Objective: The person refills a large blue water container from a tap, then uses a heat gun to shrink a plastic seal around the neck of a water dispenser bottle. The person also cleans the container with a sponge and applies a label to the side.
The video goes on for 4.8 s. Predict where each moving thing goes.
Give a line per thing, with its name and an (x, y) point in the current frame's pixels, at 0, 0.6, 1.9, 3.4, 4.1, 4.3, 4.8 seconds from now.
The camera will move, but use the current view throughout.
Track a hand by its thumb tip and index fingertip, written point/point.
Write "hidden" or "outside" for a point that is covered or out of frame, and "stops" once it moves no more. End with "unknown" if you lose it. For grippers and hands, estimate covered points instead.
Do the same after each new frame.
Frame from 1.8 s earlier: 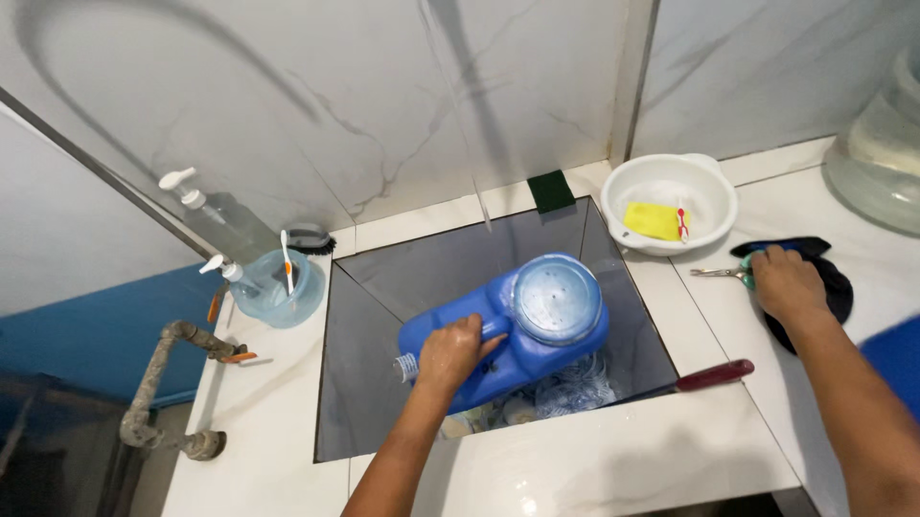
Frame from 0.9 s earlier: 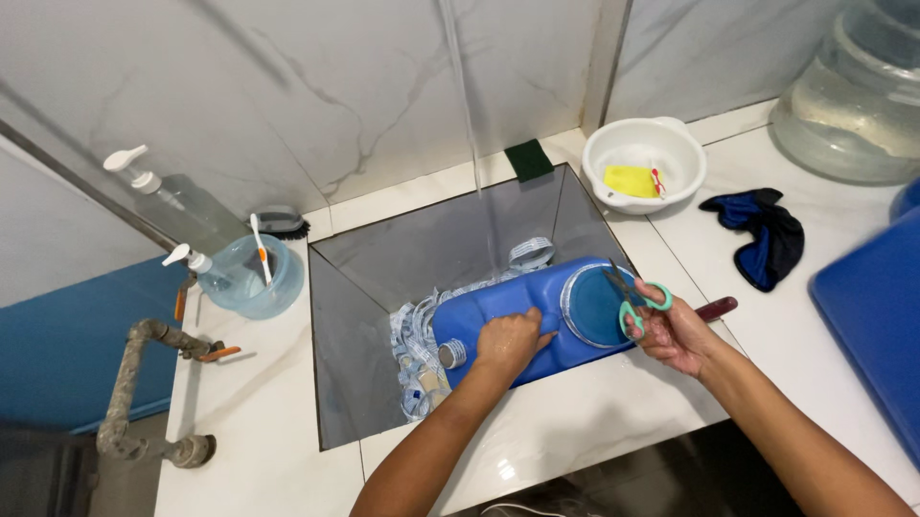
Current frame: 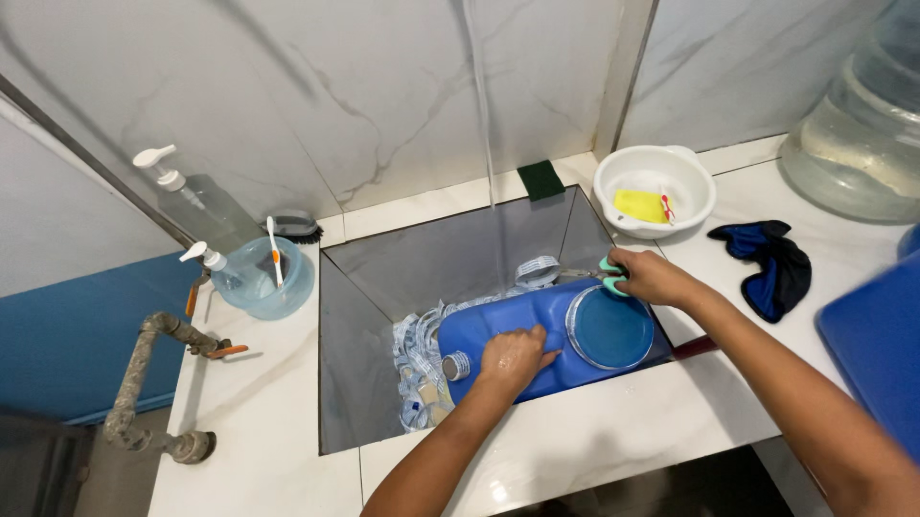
large blue water container: (543, 342) (476, 333) (455, 315) (449, 311) (453, 322) (429, 326) (353, 360)
scissors with mint green handles: (601, 274) (550, 245) (521, 323) (533, 293) (578, 258) (581, 262) (554, 274)
left hand: (558, 353)/(533, 341) (474, 325)/(445, 329) (437, 266)/(440, 271) (446, 261)/(445, 272) (437, 285)/(435, 291) (395, 325)/(390, 325) (205, 362)/(194, 334)
right hand: (613, 286)/(612, 268) (560, 252)/(569, 243) (530, 315)/(531, 355) (542, 311)/(547, 297) (579, 274)/(590, 275) (578, 281)/(590, 286) (559, 294)/(563, 270)

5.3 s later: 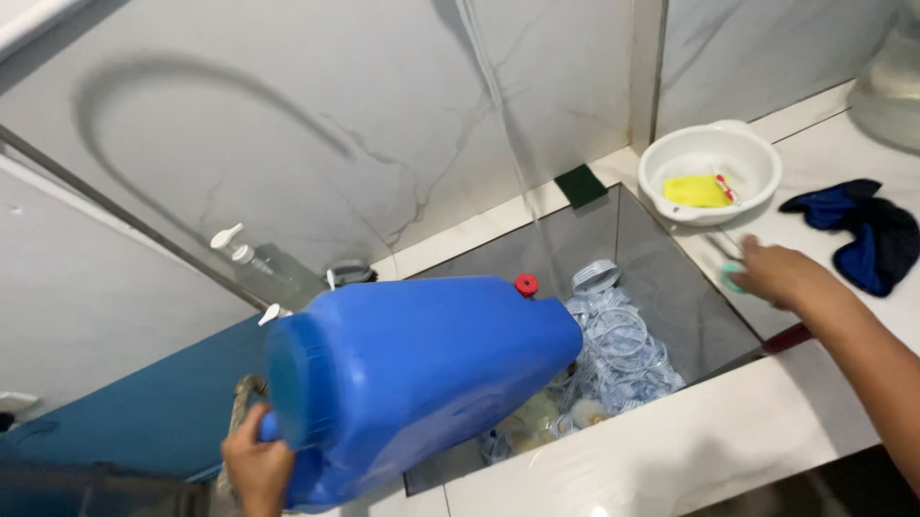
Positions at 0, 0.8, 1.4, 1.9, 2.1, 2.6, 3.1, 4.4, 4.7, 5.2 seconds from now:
large blue water container: (417, 376) (568, 308) (578, 308) (547, 339) (522, 335) (510, 330) (488, 337) (484, 355) (486, 350) (513, 336)
scissors with mint green handles: (729, 266) (767, 276) (799, 285) (799, 285) (799, 285) hidden hidden hidden hidden hidden
yellow sponge: (694, 191) (679, 167) (612, 205) (552, 239) (509, 288) (477, 336) (439, 392) (476, 314) (543, 299) (561, 301)
left hand: (288, 419)/(281, 403) (566, 302)/(543, 292) (596, 295)/(567, 280) (530, 335)/(501, 335) (481, 323)/(467, 340) (464, 321)/(449, 331) (414, 332)/(414, 345) (408, 351)/(413, 373) (400, 349)/(414, 371) (463, 333)/(462, 344)
right hand: (735, 280)/(752, 257) (673, 187)/(677, 165) (573, 249)/(575, 248) (559, 243)/(552, 242) (519, 307)/(513, 291) (486, 371)/(485, 369) (475, 414)/(451, 402) (501, 347)/(490, 339) (536, 305)/(552, 296) (552, 270)/(557, 274)

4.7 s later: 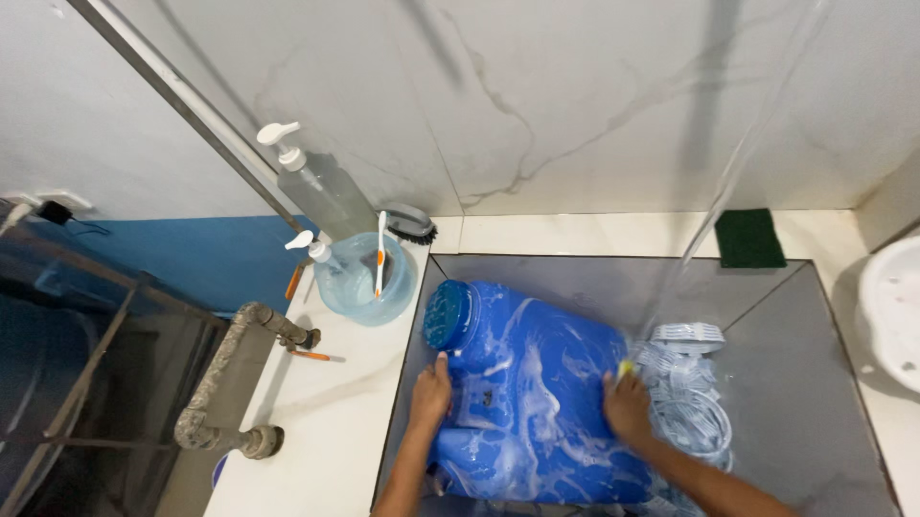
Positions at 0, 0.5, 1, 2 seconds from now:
large blue water container: (532, 395) (577, 412) (580, 402) (565, 444)
yellow sponge: (625, 371) (646, 385) (670, 403) (565, 311)
left hand: (440, 352)/(445, 378) (520, 382)/(512, 389) (529, 346)/(500, 316) (546, 416)/(529, 379)
right hand: (609, 366)/(631, 361) (648, 339)/(650, 343) (627, 376)/(634, 368) (585, 317)/(577, 312)

